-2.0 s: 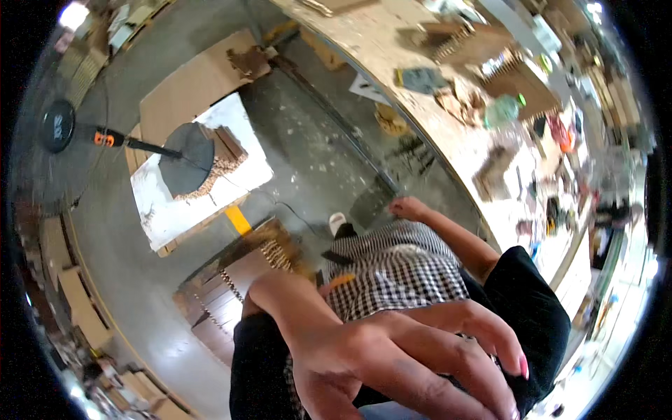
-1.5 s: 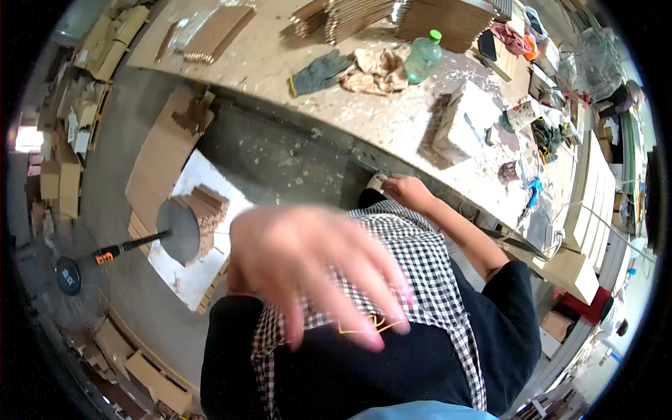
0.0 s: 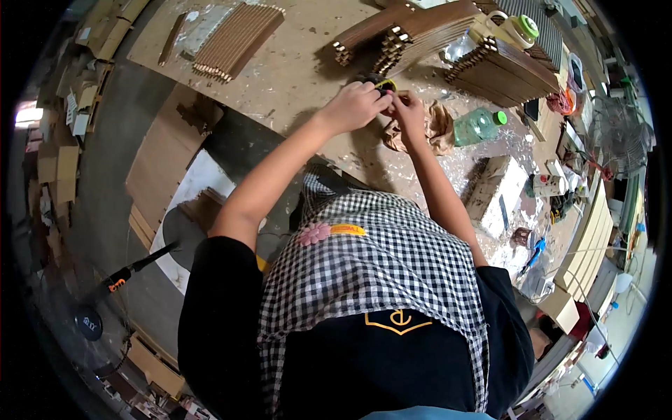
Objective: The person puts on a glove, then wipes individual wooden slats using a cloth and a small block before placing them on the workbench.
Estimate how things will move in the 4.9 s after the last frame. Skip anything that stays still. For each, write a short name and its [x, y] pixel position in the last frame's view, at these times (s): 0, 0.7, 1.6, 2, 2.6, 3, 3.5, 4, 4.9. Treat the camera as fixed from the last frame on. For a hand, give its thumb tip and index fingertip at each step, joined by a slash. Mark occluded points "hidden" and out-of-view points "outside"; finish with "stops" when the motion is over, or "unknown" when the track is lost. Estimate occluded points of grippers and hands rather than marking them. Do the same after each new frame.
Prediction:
left hand: [381, 109]/[382, 101] [351, 96]/[363, 95] [359, 99]/[375, 99] [358, 104]/[379, 103] [374, 105]/[388, 97] [390, 108]/[408, 112] [397, 86]/[433, 92] [414, 95]/[436, 101] [386, 80]/[433, 87]
right hand: [391, 92]/[390, 96] [357, 132]/[363, 127] [371, 152]/[374, 143] [365, 169]/[373, 162] [367, 166]/[377, 159] [391, 142]/[394, 126] [437, 117]/[449, 116] [444, 115]/[444, 114] [456, 132]/[455, 132]

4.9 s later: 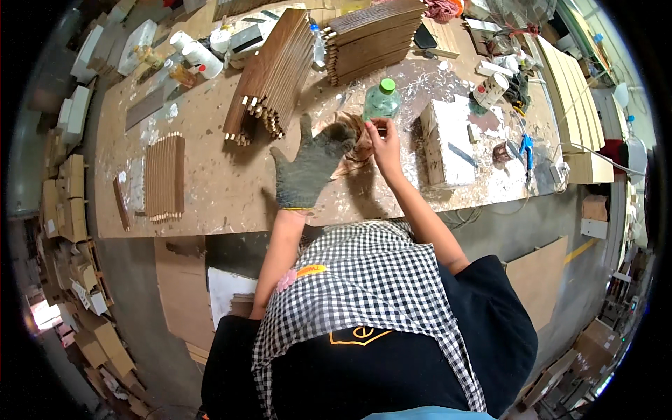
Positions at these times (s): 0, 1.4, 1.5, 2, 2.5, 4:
left hand: [266, 146]/[310, 114] [302, 150]/[350, 131] [301, 146]/[351, 132] [309, 134]/[365, 130] [293, 135]/[335, 117] [303, 137]/[332, 122]
right hand: [367, 125]/[368, 124] [367, 137]/[370, 136] [369, 137]/[372, 136] [372, 138]/[376, 136] [322, 206]/[327, 195] [320, 222]/[316, 214]

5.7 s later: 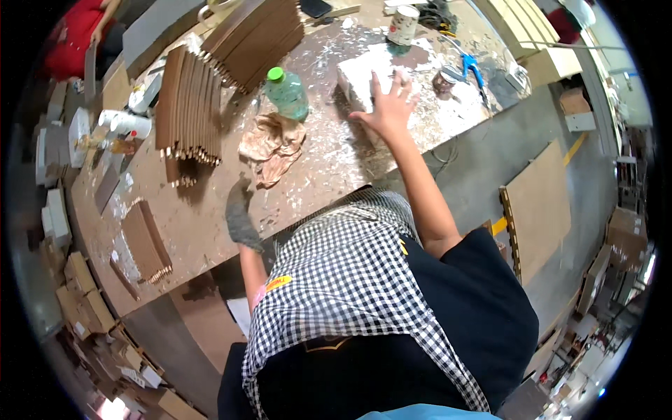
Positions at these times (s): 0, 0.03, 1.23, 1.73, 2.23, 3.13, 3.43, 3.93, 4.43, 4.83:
green-capped plastic bottle: [286, 94] [286, 94] [285, 92] [318, 50] [309, 54] stops
short stack of wooden slats: [178, 170] [178, 170] [178, 170] [178, 170] [178, 170] [178, 170] [178, 170] [173, 145] [183, 139] [172, 147]
left hand: [237, 190]/[244, 178] [243, 188]/[247, 178] [242, 207]/[231, 201] [243, 196]/[234, 192] [260, 184]/[251, 176] [271, 199]/[265, 187] [245, 211]/[245, 194] [200, 162]/[186, 159] [213, 167]/[190, 163] [201, 174]/[181, 168]
right hand: [352, 116]/[371, 74] [355, 115]/[374, 75] [277, 74]/[283, 61] [311, 32]/[323, 18] [254, 217]/[250, 207] [250, 237]/[241, 237] [248, 249]/[240, 249] [294, 221]/[293, 218] [293, 204]/[289, 201] [249, 172]/[244, 168]

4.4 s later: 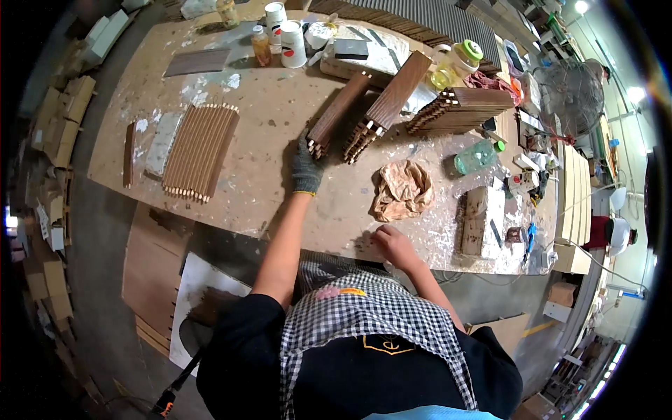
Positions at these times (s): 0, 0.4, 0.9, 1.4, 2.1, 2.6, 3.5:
stained beige cloth: [403, 190] [403, 190] [403, 190] [403, 190] [401, 189] [400, 184] [476, 140]
brown wooden slat: hidden hidden [222, 143] [222, 143] [221, 141] [221, 141] [304, 213]
left hand: [329, 153]/[309, 129] [323, 152]/[308, 129] [230, 177]/[212, 164] [218, 180]/[203, 168] [212, 181]/[204, 170] [211, 176]/[209, 168] [281, 244]/[288, 240]
right hand: [377, 242]/[376, 237] [389, 201]/[388, 195] [431, 389]/[373, 407] [443, 407]/outside [370, 192]/[379, 167] [378, 188]/[397, 161] [475, 138]/[479, 126]

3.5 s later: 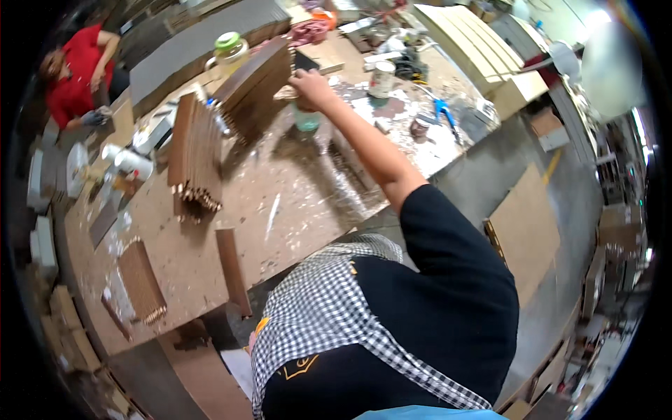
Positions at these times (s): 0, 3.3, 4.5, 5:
stained beige cloth: [298, 94] [276, 208] [267, 237] [290, 260]
brown wooden slat: [232, 271] [265, 225] [254, 208] [261, 217]
left hand: [238, 306]/[244, 298] [271, 246]/[267, 233] [261, 244]/[264, 233] [266, 246]/[270, 238]
right hand: [300, 93]/[293, 82] [275, 203]/[266, 197] [284, 237]/[263, 237] [300, 249]/[291, 250]

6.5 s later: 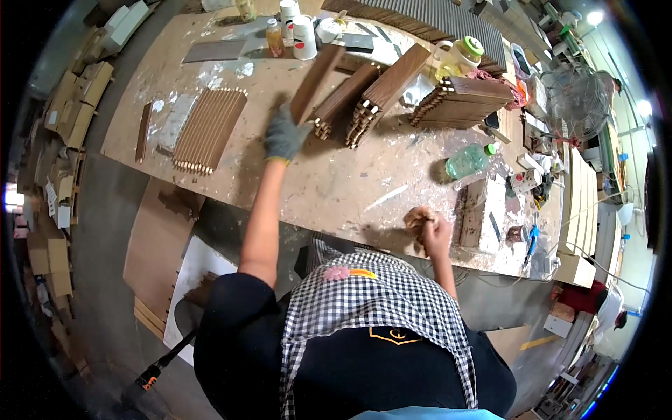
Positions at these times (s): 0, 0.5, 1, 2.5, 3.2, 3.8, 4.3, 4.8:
stained beige cloth: [420, 225] [408, 229] [412, 226] [367, 207] [390, 200] [381, 203] [439, 170] [393, 169]
brown wooden slat: [314, 84] [349, 88] [345, 106] stops
brown wooden slat: [227, 131] [227, 131] [227, 131] [389, 188] [385, 194] [399, 188] [377, 178] [374, 193]
left hand: [309, 123]/[287, 105] [342, 116]/[330, 93] [228, 155]/[220, 147] [348, 203]/[358, 198] [342, 199]/[359, 196] [365, 221]/[370, 207] [350, 216]/[360, 193] [364, 219]/[365, 203]
right hand: [429, 222]/[426, 219] [417, 228]/[417, 226] [421, 219]/[421, 223] [373, 220]/[364, 201] [388, 208]/[383, 188] [382, 212]/[382, 198] [455, 166]/[451, 161] [385, 175]/[383, 157]

